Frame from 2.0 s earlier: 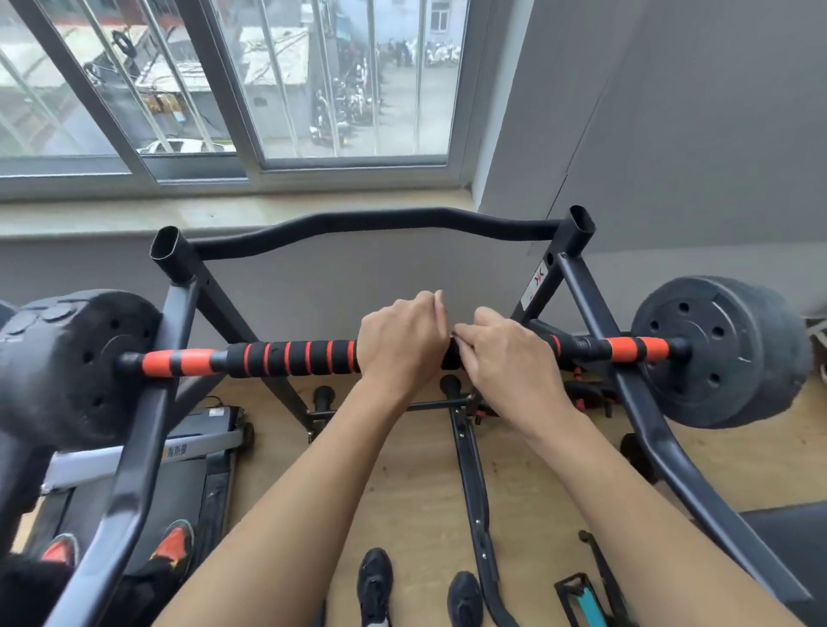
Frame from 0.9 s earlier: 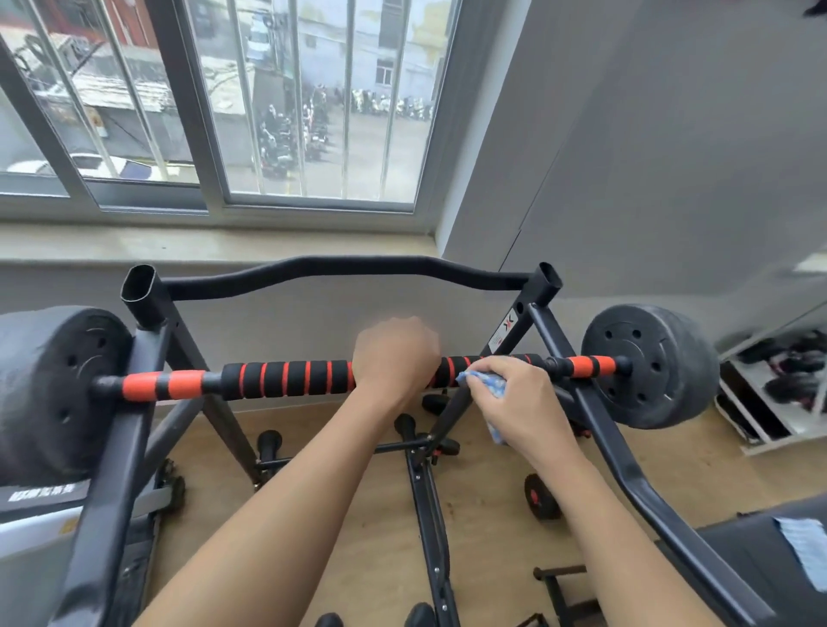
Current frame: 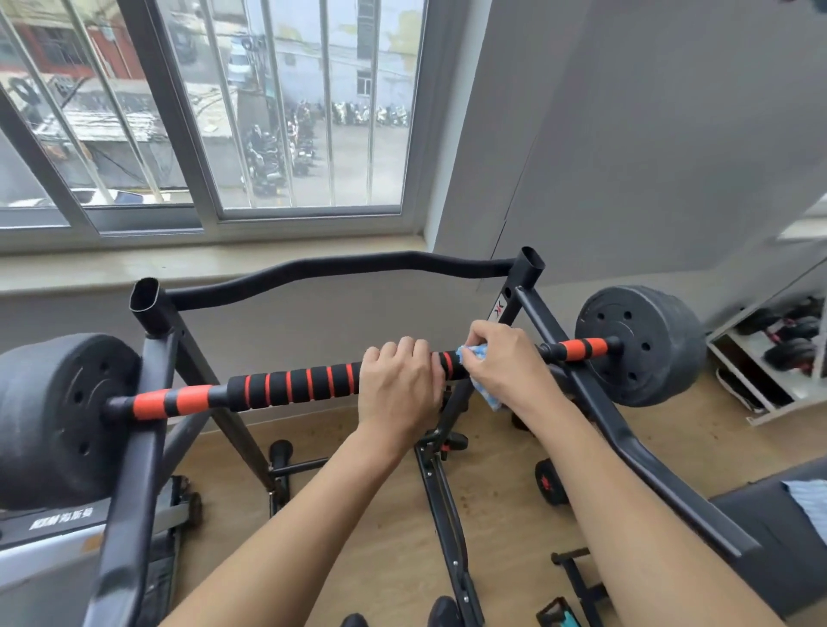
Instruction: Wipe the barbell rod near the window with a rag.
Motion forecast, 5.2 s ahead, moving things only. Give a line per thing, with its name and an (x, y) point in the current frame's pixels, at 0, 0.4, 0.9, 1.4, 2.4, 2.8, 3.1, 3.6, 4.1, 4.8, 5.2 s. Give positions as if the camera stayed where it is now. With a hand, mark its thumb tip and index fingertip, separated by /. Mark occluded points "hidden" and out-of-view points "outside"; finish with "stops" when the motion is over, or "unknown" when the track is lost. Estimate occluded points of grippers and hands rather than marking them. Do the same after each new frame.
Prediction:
barbell with black and orange grip: (398, 372) (398, 387) (403, 398) (407, 405) (410, 419) (411, 428) (418, 442) (431, 476) (434, 487) (430, 466) (409, 448)
small light blue rag: (481, 365) (482, 372) (487, 386) (491, 392) (490, 397) (495, 405) (501, 421) (516, 451) (534, 423) (524, 424) (519, 425)
left hand: (426, 354)/(414, 372) (418, 364)/(408, 380) (402, 362)/(395, 386) (417, 370)/(403, 392) (413, 402)/(404, 429) (415, 397)/(402, 435) (417, 400)/(403, 438) (439, 442)/(433, 474) (441, 459)/(436, 496) (473, 428)/(456, 457) (459, 401)/(453, 425)
right hand: (462, 347)/(470, 353) (466, 358)/(477, 367) (473, 366)/(482, 375) (473, 370)/(480, 377) (480, 381)/(490, 390) (485, 392)/(496, 401) (490, 405)/(504, 414) (502, 430)/(512, 439) (526, 419)/(529, 422) (522, 432)/(523, 443) (521, 431)/(513, 430)

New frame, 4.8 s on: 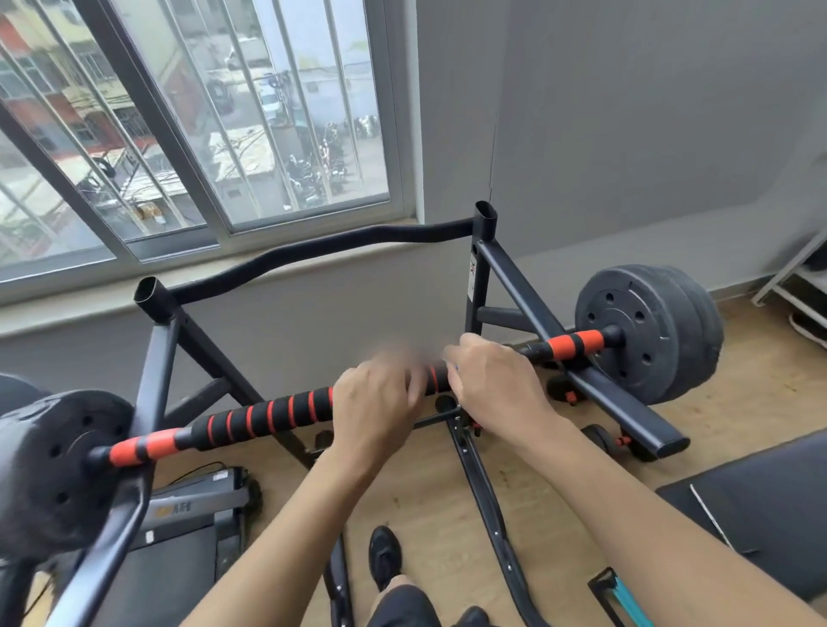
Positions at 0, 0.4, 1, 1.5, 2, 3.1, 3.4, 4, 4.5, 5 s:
barbell with black and orange grip: (370, 394) (364, 388) (363, 381) (354, 381) (358, 380) (362, 374) (365, 383) (368, 404) (369, 415) (370, 427)
small light blue rag: (454, 350) (448, 351) (446, 354) (441, 347) (441, 353) (441, 355) (468, 367) (479, 376) (474, 372) (483, 379)
left hand: (409, 359)/(393, 385) (407, 342)/(405, 365) (417, 333)/(409, 353) (415, 332)/(411, 357) (423, 341)/(415, 365) (416, 332)/(412, 364) (401, 318)/(393, 350) (421, 355)/(399, 387) (441, 385)/(417, 413) (439, 383)/(427, 417)
right hand: (447, 355)/(453, 367) (447, 354)/(445, 358) (443, 344)/(446, 352) (443, 349)/(440, 352) (442, 346)/(447, 354) (445, 356)/(436, 342) (447, 355)/(455, 348) (463, 367)/(473, 369) (467, 367)/(477, 368) (471, 371)/(477, 374)

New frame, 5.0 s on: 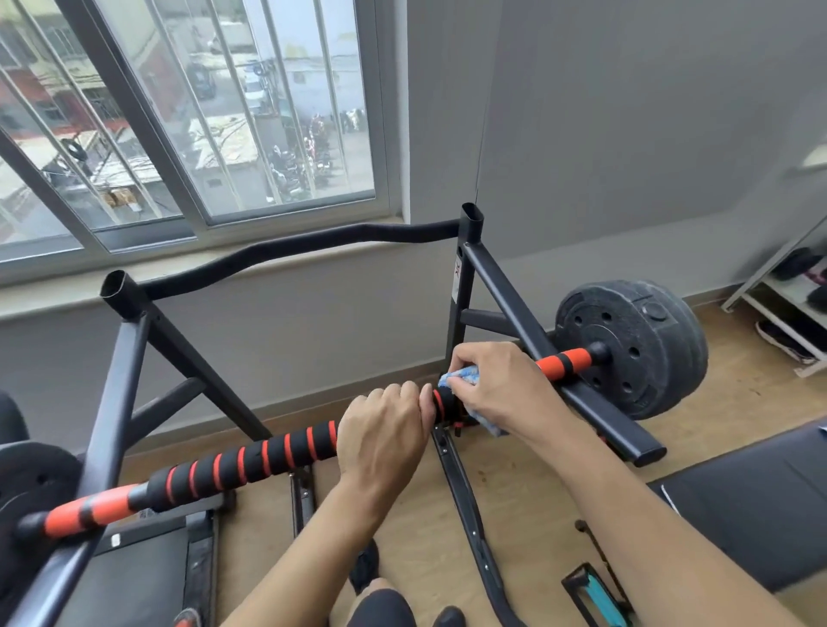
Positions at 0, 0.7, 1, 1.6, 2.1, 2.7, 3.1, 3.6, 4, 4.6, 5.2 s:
small light blue rag: (465, 385) (466, 387) (475, 386) (472, 387) (498, 394) (473, 383) (479, 375) (486, 379) (491, 386) (490, 381) (495, 386)
left hand: (421, 389)/(408, 423) (406, 393)/(395, 416) (406, 386)/(391, 414) (417, 387)/(400, 422) (434, 364)/(410, 383) (418, 408)/(411, 406) (443, 385)/(425, 412) (439, 383)/(424, 411) (440, 367)/(430, 402) (431, 377)/(418, 389) (435, 384)/(409, 413)
right hand: (453, 377)/(460, 380) (451, 374)/(459, 380) (454, 376)/(468, 382) (450, 374)/(455, 380) (471, 380)/(479, 381) (479, 377)/(485, 382) (477, 367)/(482, 373) (474, 366)/(481, 372) (479, 365)/(483, 374) (473, 362)/(475, 370) (474, 366)/(475, 373)

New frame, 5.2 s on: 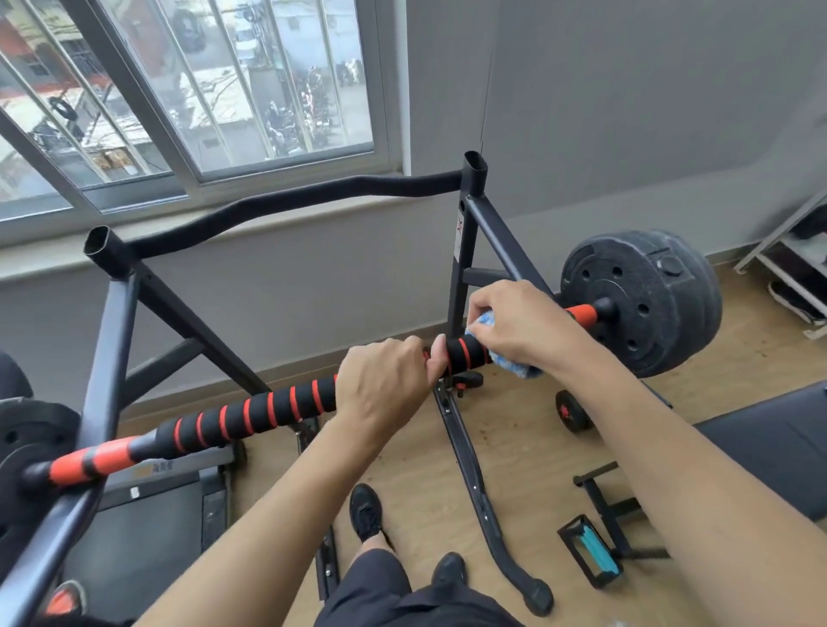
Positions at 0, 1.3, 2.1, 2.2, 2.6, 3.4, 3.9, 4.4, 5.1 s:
barbell with black and orange grip: (357, 387) (372, 347) (355, 324) (351, 325) (354, 314) (347, 287) (343, 275) (336, 267) (336, 249)
small light blue rag: (496, 344) hidden (483, 316) (478, 310) (471, 288) (466, 281) (453, 268) (452, 267) (459, 277)
left hand: (434, 342)/(407, 371) (446, 295)/(438, 321) (454, 277)/(442, 290) (451, 273)/(442, 281) (439, 275)/(434, 288) (424, 233)/(416, 265) (413, 246)/(409, 248) (393, 242)/(390, 243) (398, 214)/(396, 243)
right hand: (475, 324)/(475, 331) (477, 297)/(479, 311) (480, 309)/(474, 275) (477, 304)/(471, 273) (475, 299)/(468, 266) (473, 286)/(466, 246) (460, 262)/(453, 229) (455, 267)/(449, 221) (464, 270)/(457, 236)

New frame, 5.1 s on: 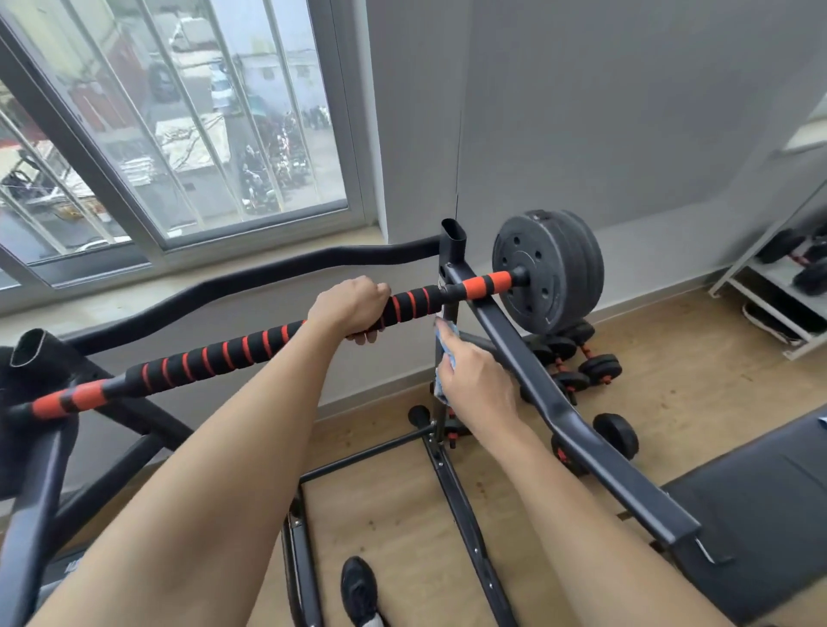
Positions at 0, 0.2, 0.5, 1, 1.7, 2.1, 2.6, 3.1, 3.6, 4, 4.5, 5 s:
barbell with black and orange grip: (308, 335) (304, 328) (315, 322) (312, 331) (315, 339) (319, 351) (336, 368) (341, 381) (322, 387) (314, 402) (304, 405) (295, 406)
small light blue rag: (445, 359) (436, 362) (461, 329) (465, 270) (441, 281) (447, 288) (467, 305) (461, 312) (461, 322) (510, 312) (353, 385) (386, 357)
left hand: (375, 293)/(374, 323) (368, 273)/(363, 302) (409, 272)/(382, 294) (425, 304)/(389, 309) (421, 313)/(388, 311) (434, 320)/(408, 309) (407, 367)/(404, 356) (419, 375)/(385, 330) (409, 363)/(424, 339) (328, 409)/(322, 389) (147, 474)/(89, 487) (150, 464)/(94, 482)
right hand: (449, 353)/(439, 314) (441, 357)/(428, 326) (453, 330)/(459, 292) (457, 279)/(450, 261) (445, 296)/(426, 282) (454, 308)/(437, 294) (483, 328)/(457, 300) (486, 329)/(457, 308) (477, 346)/(449, 320) (521, 334)/(504, 308) (377, 417)/(343, 393) (386, 364)/(385, 361)

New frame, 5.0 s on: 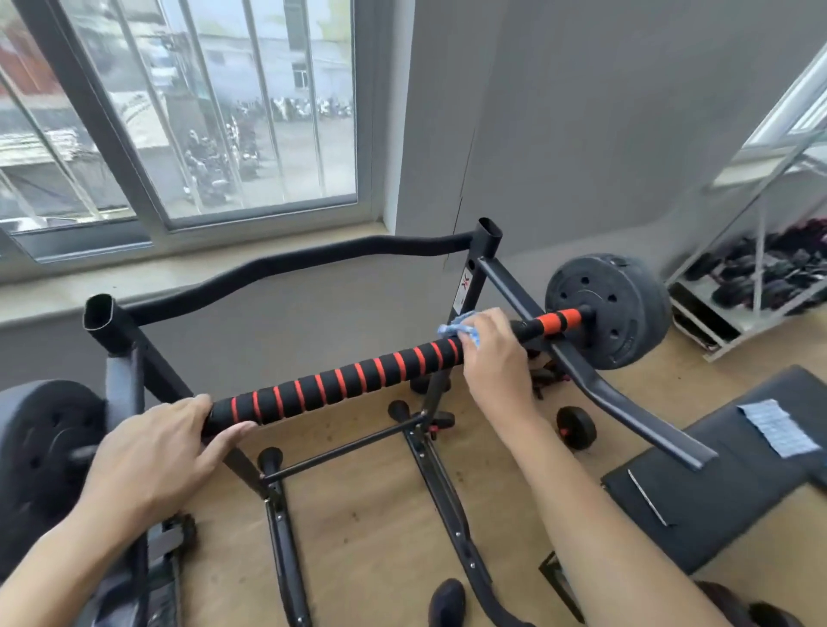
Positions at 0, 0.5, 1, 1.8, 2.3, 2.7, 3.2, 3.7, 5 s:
barbell with black and orange grip: (377, 372) (388, 370) (386, 372) (374, 374) (372, 376) (375, 373) (371, 377) (384, 367) (397, 350)
small light blue rag: (460, 330) (484, 327) (443, 337) (417, 308) (511, 316) (178, 395) (519, 304) (516, 359) (494, 369)
left hand: (249, 423)/(196, 439) (250, 421)/(197, 439) (251, 422)/(200, 440) (252, 425)/(203, 439) (249, 421)/(196, 438) (230, 435)/(206, 429) (245, 430)/(201, 428) (246, 410)/(243, 392) (370, 348)/(348, 353)
right hand: (461, 335)/(458, 333) (504, 339)/(494, 329) (463, 338)/(457, 335) (421, 304)/(427, 309) (529, 316)/(526, 314) (208, 400)/(205, 396) (528, 295)/(533, 299) (526, 353)/(516, 347) (509, 358)/(508, 365)

